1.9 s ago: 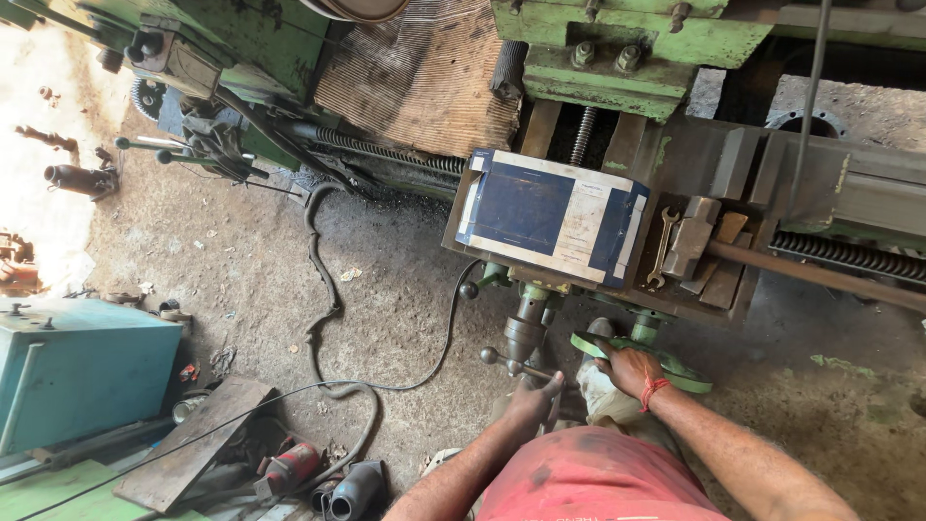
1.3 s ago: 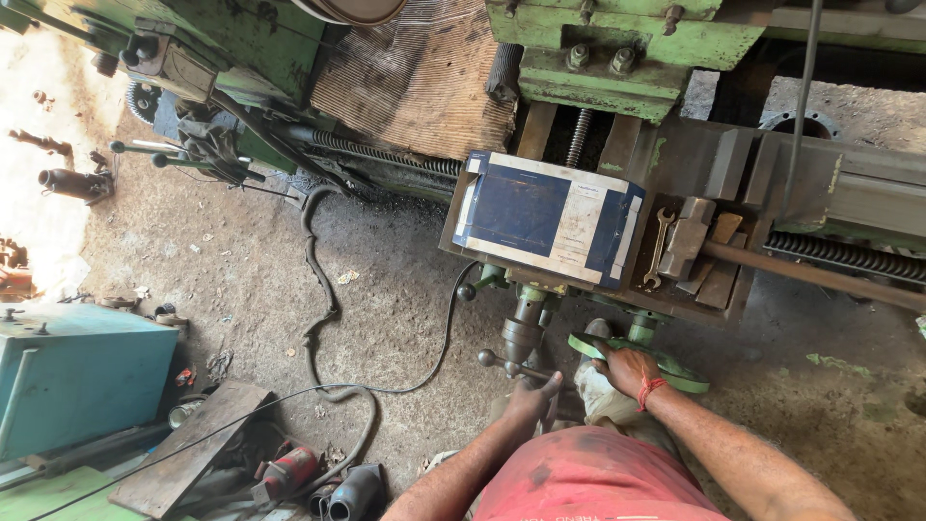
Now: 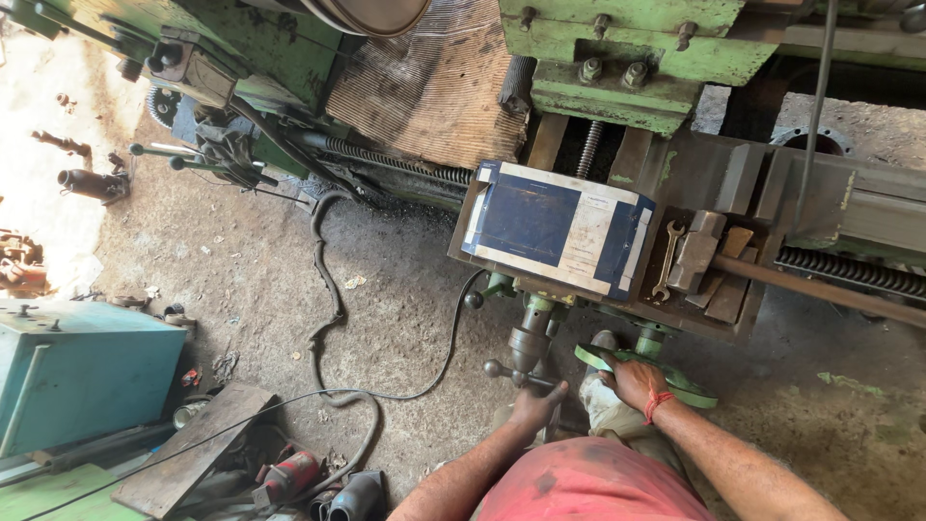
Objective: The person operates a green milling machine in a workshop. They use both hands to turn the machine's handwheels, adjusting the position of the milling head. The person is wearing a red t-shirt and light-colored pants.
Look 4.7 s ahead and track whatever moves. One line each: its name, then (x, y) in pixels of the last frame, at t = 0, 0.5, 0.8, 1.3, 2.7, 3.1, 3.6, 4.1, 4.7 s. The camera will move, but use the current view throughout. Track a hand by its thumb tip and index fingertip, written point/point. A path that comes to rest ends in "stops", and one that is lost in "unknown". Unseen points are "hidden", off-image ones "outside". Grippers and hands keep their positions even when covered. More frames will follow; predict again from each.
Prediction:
steel ball-ended crank handle: (519, 376) (521, 377) (521, 377) (522, 379) (539, 379) (533, 376) (530, 378) (527, 380) (523, 381)
left hand: (565, 386)/(558, 389) (563, 385)/(554, 385) (562, 384)/(554, 383) (559, 382)/(552, 382) (524, 360)/(537, 358) (529, 369)/(530, 357) stops

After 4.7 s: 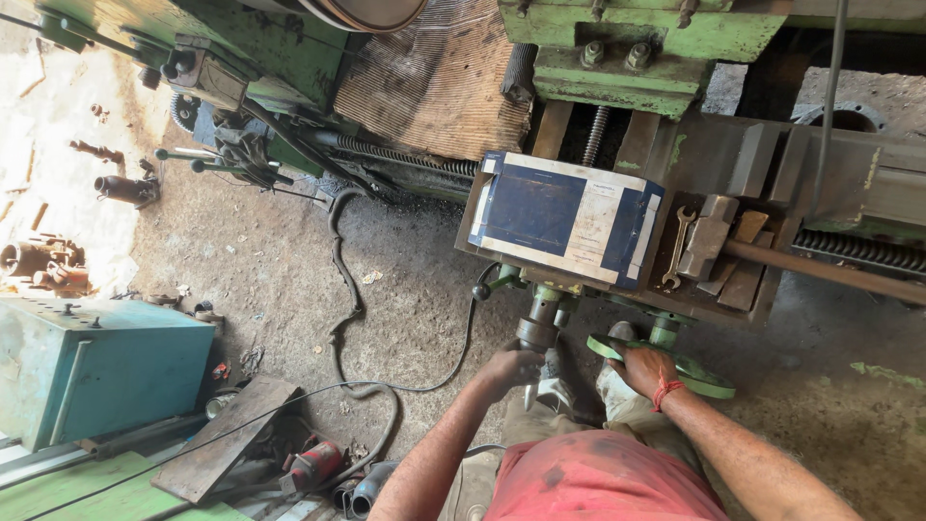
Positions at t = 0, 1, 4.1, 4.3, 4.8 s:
green handwheel: (660, 366) (663, 368) (478, 243) (478, 243) hidden
left hand: (539, 359)/(537, 348) (526, 347)/(535, 345) (221, 85)/(199, 49) (213, 84)/(187, 45) (226, 104)/(196, 72)
right hand: (609, 362)/(611, 346) (600, 355)/(608, 346) (687, 284)/(703, 295) outside outside

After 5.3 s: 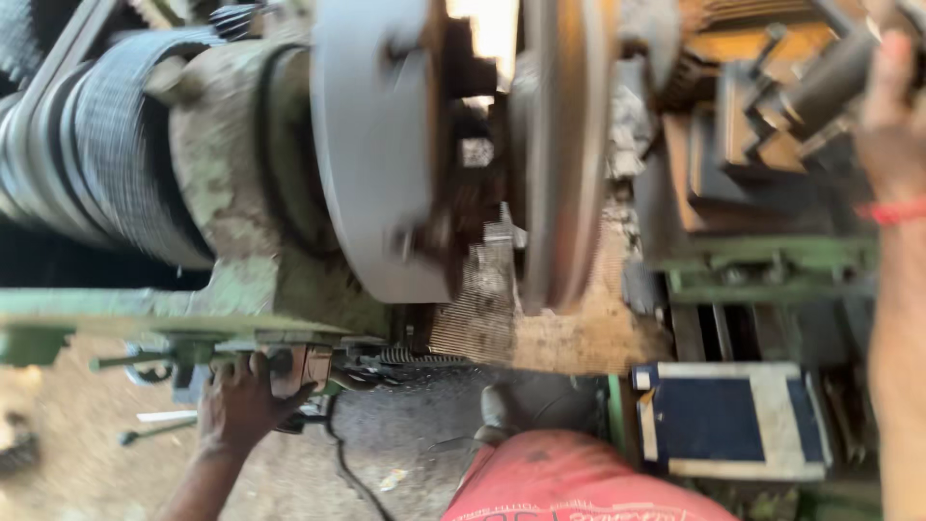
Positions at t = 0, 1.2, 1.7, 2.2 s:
left hand: (311, 391)/(258, 360) (298, 374)/(240, 339) (486, 353)/(480, 289) (641, 334)/(644, 267)

